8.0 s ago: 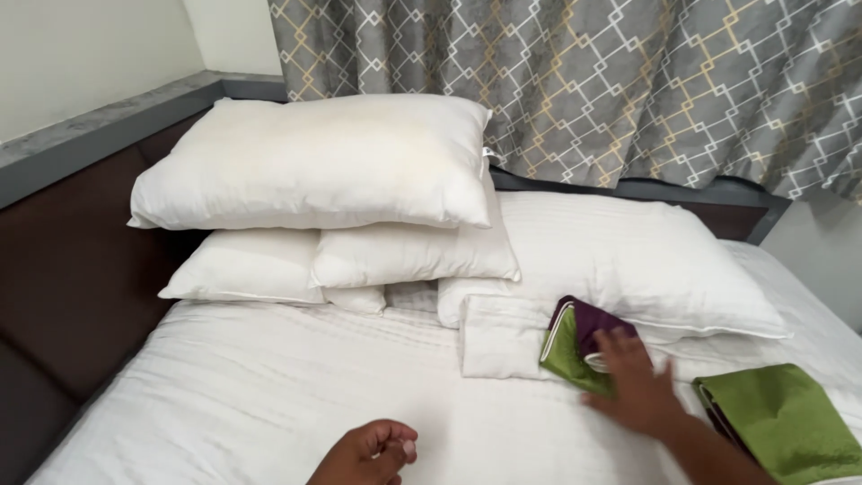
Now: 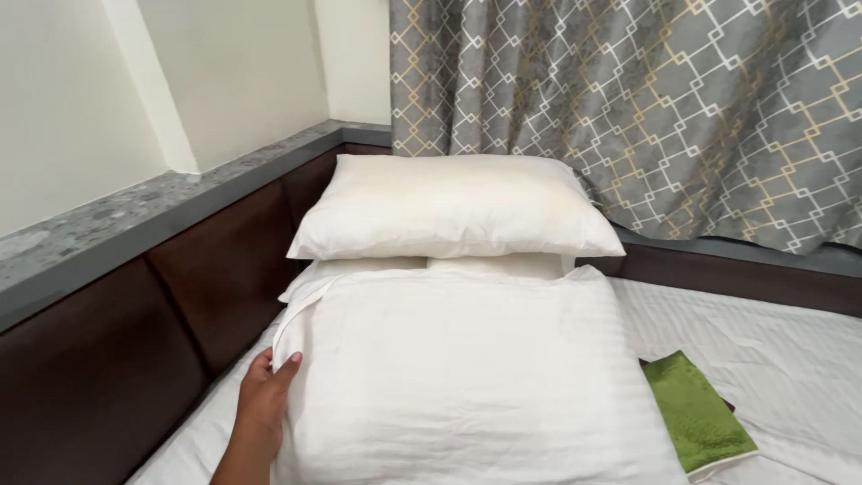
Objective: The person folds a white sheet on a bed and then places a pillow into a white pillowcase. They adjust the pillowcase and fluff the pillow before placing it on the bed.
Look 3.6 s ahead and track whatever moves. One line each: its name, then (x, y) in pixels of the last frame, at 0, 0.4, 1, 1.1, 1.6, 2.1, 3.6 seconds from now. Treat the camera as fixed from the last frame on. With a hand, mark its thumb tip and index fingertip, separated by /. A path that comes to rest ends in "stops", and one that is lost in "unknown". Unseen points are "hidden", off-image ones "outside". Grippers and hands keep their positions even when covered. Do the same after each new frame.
left hand: (298, 354)/(285, 351) (399, 371)/(372, 325) (401, 374)/(370, 342) (401, 373)/(370, 341) (399, 377)/(369, 341) (397, 377)/(366, 344) (325, 367)/(297, 369)

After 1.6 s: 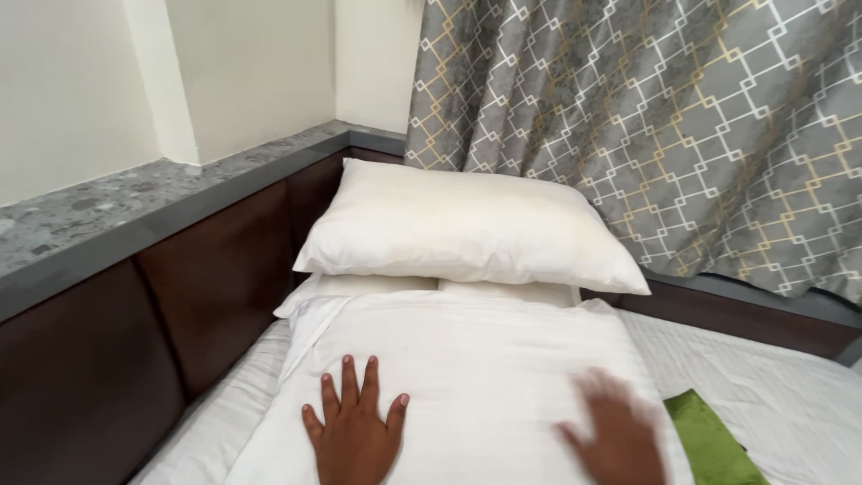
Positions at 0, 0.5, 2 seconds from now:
left hand: (401, 396)/(368, 355) (399, 396)/(365, 359) (309, 380)/(275, 382)
right hand: (562, 425)/(579, 378) (458, 483)/(456, 447) (660, 439)/(670, 417)

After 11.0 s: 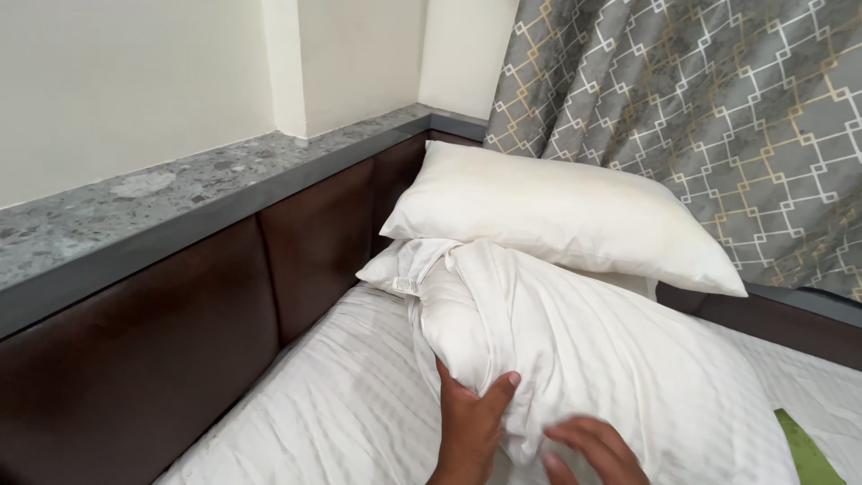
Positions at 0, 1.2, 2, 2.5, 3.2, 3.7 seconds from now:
pillow in striped white pillowcase: (593, 377) (592, 367) (588, 367) (580, 370) (522, 359) (544, 374)
left hand: (515, 376)/(462, 328) (521, 386)/(457, 333) (432, 351)/(438, 324) (453, 350)/(445, 314) (456, 349)/(461, 320) (446, 337)/(449, 323)

